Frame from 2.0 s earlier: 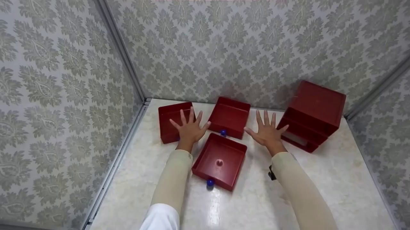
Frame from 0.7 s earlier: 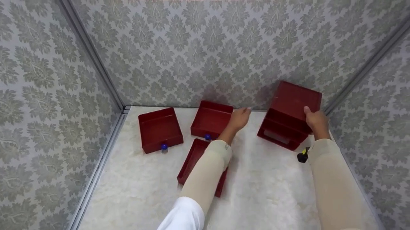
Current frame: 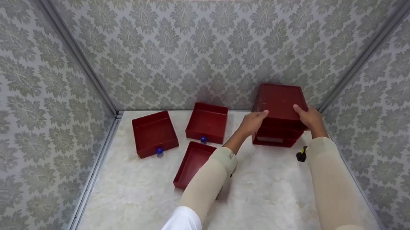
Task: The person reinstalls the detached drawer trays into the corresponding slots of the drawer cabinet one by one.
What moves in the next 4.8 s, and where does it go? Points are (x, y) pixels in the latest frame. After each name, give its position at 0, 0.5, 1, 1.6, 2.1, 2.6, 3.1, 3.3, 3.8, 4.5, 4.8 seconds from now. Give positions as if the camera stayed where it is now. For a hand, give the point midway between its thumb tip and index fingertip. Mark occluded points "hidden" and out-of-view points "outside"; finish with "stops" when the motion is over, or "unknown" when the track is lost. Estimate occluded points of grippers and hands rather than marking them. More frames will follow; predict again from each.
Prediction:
red plastic drawer cabinet: (279, 115) (268, 116) (266, 116) stops
red drawer tray with blue knob: (193, 164) (193, 164) (193, 164) (193, 164) (205, 166) (221, 167) (240, 175) (249, 178) (261, 175) (264, 168) (262, 164)
left hand: (262, 113) (250, 116) (245, 116) (224, 151) (183, 185) (199, 187) (219, 197) (231, 202) (249, 198) (252, 190) (252, 185)
right hand: (295, 105) (282, 105) stops

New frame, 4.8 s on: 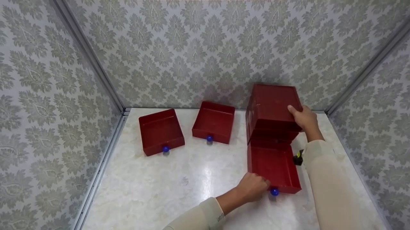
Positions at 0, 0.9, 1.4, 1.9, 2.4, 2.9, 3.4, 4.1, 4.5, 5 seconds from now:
red drawer tray with blue knob: (274, 167) (272, 161) (271, 159) (271, 156) (271, 154) (271, 154) (271, 154) (271, 154) (271, 153) (270, 151)
left hand: (259, 186) (259, 176) (258, 172) (258, 167) (259, 164) (269, 167) (268, 176) (268, 178) (269, 174) (268, 169)

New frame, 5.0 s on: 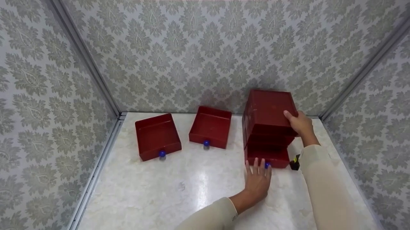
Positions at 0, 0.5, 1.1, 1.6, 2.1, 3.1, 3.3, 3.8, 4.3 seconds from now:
red drawer tray with blue knob: (266, 156) (266, 152) (265, 148) stops
left hand: (265, 174) (258, 167) (253, 158) (249, 156) (226, 140) (202, 138) (202, 138) (203, 140) (207, 143)

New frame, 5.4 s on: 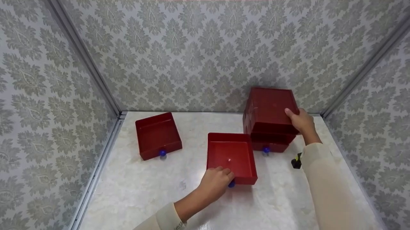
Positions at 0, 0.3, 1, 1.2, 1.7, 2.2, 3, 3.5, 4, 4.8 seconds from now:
red drawer tray with blue knob: (231, 158) (242, 167) (269, 167) (273, 166) (278, 164) (276, 160) (274, 156) stops
left hand: (225, 176) (234, 185) (263, 186) (267, 184) (272, 183) (273, 180) (269, 172) (270, 169) (274, 170) (265, 190)

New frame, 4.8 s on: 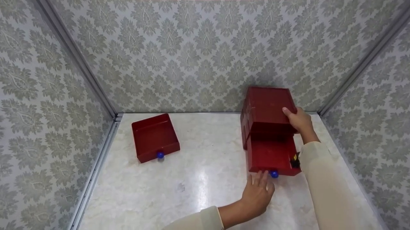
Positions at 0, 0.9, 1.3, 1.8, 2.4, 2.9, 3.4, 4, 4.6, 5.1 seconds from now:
red drawer tray with blue knob: (273, 155) (271, 151) (271, 147) (271, 143) (270, 138) stops
left hand: (264, 190) (263, 178) (257, 170) (254, 162) (248, 155) (245, 153) (216, 139) (175, 139) (166, 146) (173, 149)

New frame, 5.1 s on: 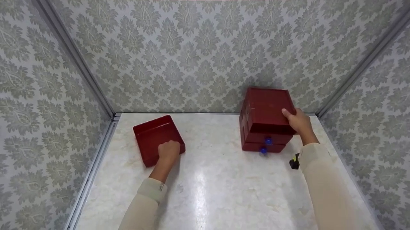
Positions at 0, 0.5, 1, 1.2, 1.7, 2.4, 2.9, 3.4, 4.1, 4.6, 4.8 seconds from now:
red drawer tray with blue knob: (159, 140) (173, 142) (196, 145) (208, 148) (238, 163) (265, 165) (270, 160) (274, 158) (278, 154) stops
left hand: (172, 150) (187, 154) (205, 162) (215, 168) (244, 188) (271, 196) (277, 189) (285, 187) (290, 183) (289, 179) (289, 174)

